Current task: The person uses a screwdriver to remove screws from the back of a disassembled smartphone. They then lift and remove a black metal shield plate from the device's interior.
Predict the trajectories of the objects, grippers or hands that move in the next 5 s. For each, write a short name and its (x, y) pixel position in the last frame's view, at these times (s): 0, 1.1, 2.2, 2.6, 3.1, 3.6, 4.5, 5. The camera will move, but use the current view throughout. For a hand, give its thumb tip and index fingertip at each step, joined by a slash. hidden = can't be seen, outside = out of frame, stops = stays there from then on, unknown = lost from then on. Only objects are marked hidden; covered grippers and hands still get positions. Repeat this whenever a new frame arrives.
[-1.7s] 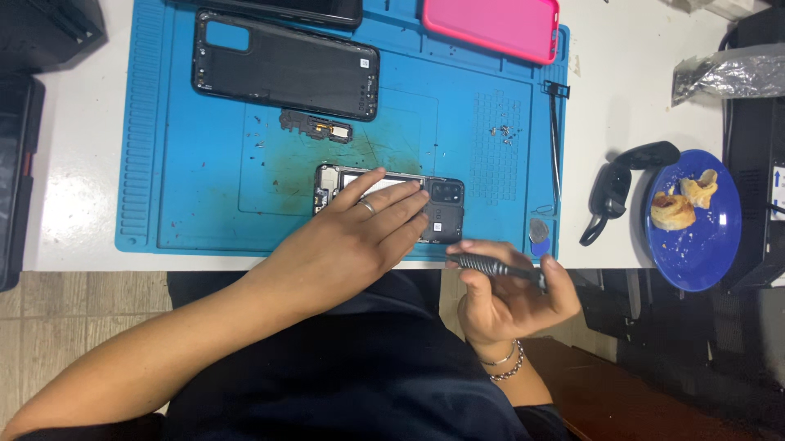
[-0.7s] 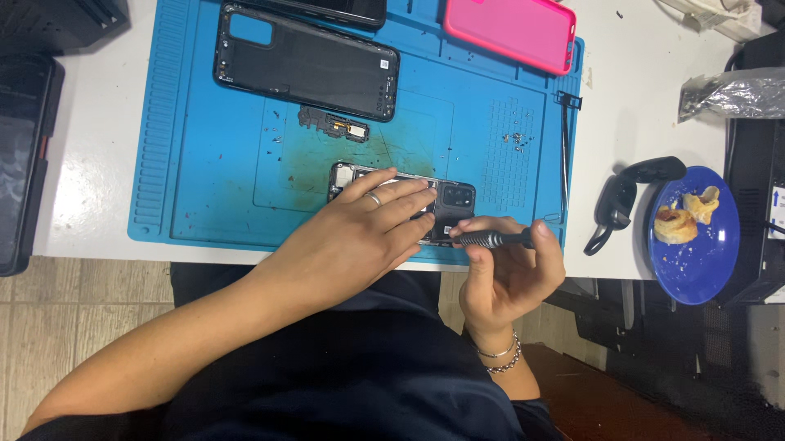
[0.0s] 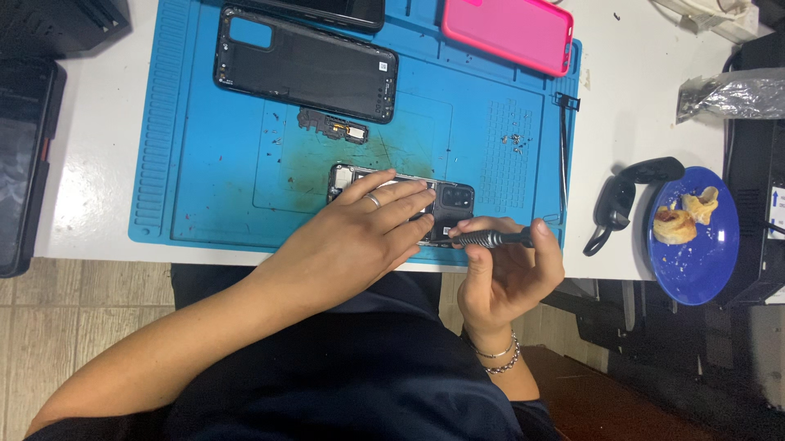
left hand: (418, 242)/(428, 223) (422, 249)/(431, 225) (415, 244)/(430, 223) (417, 243)/(431, 222) (399, 243)/(433, 216) (399, 245)/(430, 218) (392, 242)/(429, 218) (392, 242)/(429, 217)
right hand: (480, 244)/(534, 231) (491, 243)/(523, 212) (473, 253)/(539, 220) (496, 240)/(540, 214) (482, 238)/(541, 207) (469, 234)/(536, 210) (486, 239)/(531, 211) (481, 246)/(527, 225)

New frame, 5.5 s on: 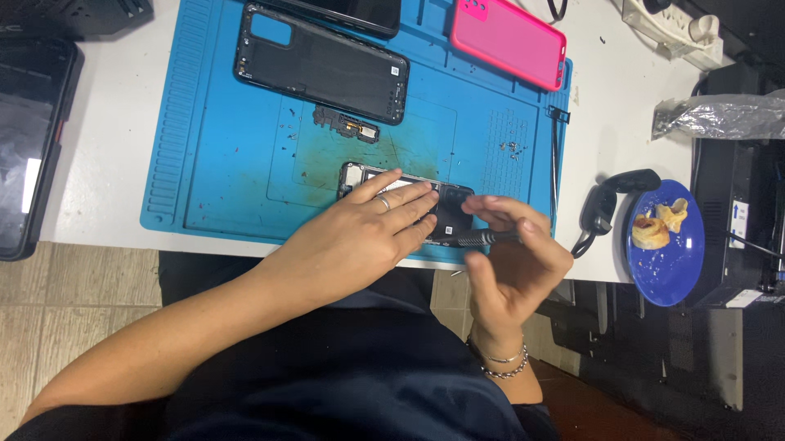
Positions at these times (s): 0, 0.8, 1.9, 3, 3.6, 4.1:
right hand: (473, 253)/(526, 227) (494, 245)/(531, 221) (472, 248)/(529, 233) (455, 244)/(523, 238) (477, 257)/(527, 231) (493, 243)/(531, 226)

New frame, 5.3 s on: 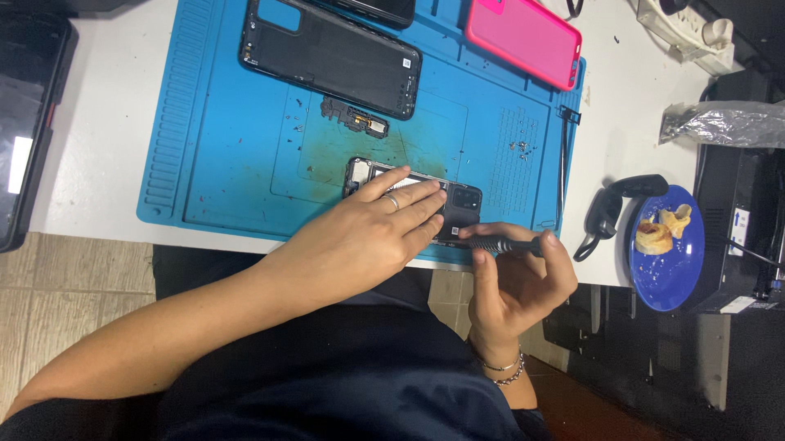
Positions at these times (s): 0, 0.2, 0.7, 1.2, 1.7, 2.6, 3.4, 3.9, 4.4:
dark gray precision screwdriver: (498, 245) (498, 247) (486, 276) (468, 303) (492, 269) (480, 252) (499, 241) (495, 242) (489, 243)
right hand: (483, 249)/(544, 238) (484, 252)/(545, 244) (478, 274)/(525, 304) (454, 297)/(479, 302) (480, 265)/(535, 292) (474, 254)/(514, 257) (507, 248)/(548, 236) (478, 268)/(543, 237) (484, 249)/(533, 240)

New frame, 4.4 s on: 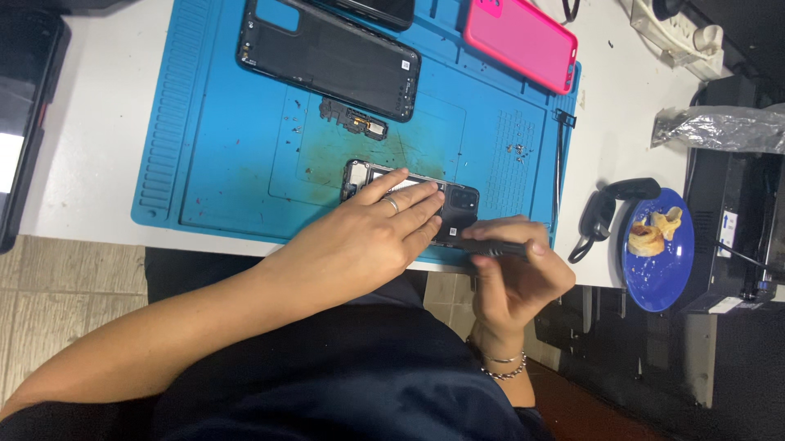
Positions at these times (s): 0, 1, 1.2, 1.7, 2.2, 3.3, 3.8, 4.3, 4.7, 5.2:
dark gray precision screwdriver: (489, 247) (494, 242) (497, 244) (497, 247) (490, 205) (461, 301) (442, 300) stops
right hand: (484, 253)/(534, 245) (493, 249)/(546, 233) (495, 250)/(549, 239) (495, 252)/(544, 238) (488, 213)/(528, 165) (448, 293)/(487, 344) (441, 310)/(443, 321) (436, 304)/(445, 322) (434, 297)/(446, 322) (432, 296)/(452, 325)

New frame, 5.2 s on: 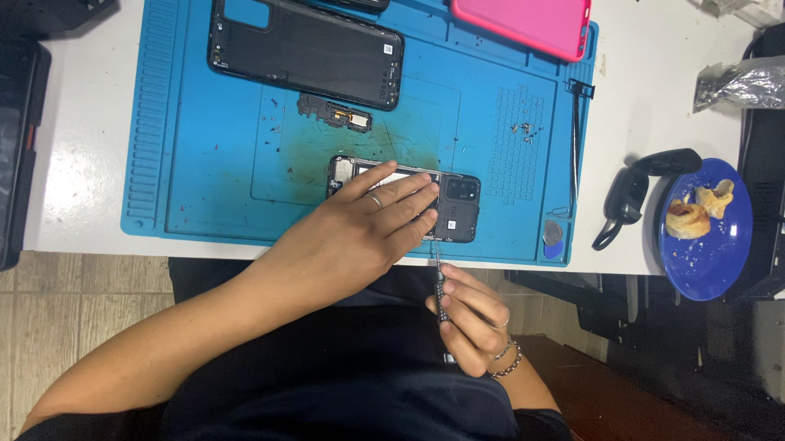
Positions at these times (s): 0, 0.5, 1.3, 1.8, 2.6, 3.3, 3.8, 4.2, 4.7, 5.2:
dark gray precision screwdriver: (442, 301) (467, 292) (544, 167) (553, 176) (517, 235) (509, 232) (493, 183) (502, 191) (498, 262) (473, 179)
left hand: (399, 234)/(430, 217) (399, 234)/(431, 217) (457, 133)/(444, 141) (442, 123)/(442, 130) (440, 242)/(457, 182) (434, 241)/(451, 181) (433, 244)/(451, 185) (434, 243)/(450, 189) stops
right hand: (433, 294)/(452, 325) (451, 290)/(478, 308) (529, 170)/(574, 174) (544, 169)/(588, 172) (505, 242)/(573, 229) (503, 237)/(564, 222) (485, 189)/(525, 139) (497, 199)/(539, 150) (490, 256)/(535, 275) (467, 182)/(488, 128)

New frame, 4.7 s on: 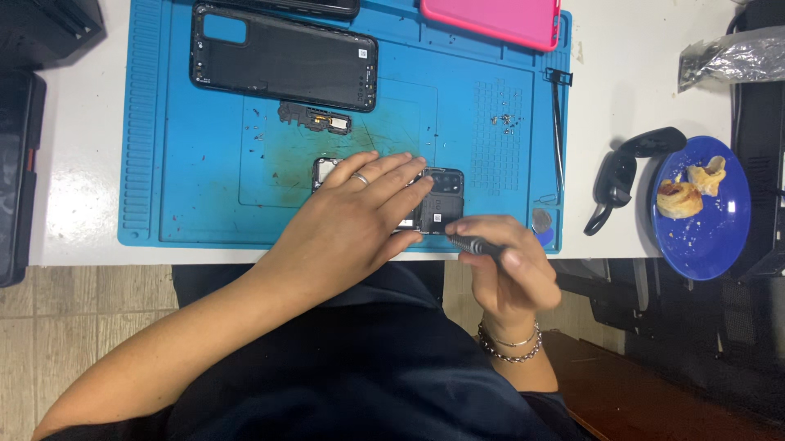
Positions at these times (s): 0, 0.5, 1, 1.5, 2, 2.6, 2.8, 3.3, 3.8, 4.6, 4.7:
dark gray precision screwdriver: (476, 246) (449, 169) (495, 260) (448, 294) (448, 291) (490, 269) (489, 269) (493, 270) (489, 267) (489, 259) (487, 259)
right hand: (471, 242)/(507, 254) (444, 173)/(459, 119) (483, 262)/(551, 262) (438, 292)/(450, 308) (439, 291)/(451, 306) (477, 277)/(512, 272) (478, 277)/(514, 272) (485, 280)/(521, 277) (478, 275)/(511, 270) (480, 265)/(538, 276) (477, 267)/(539, 277)

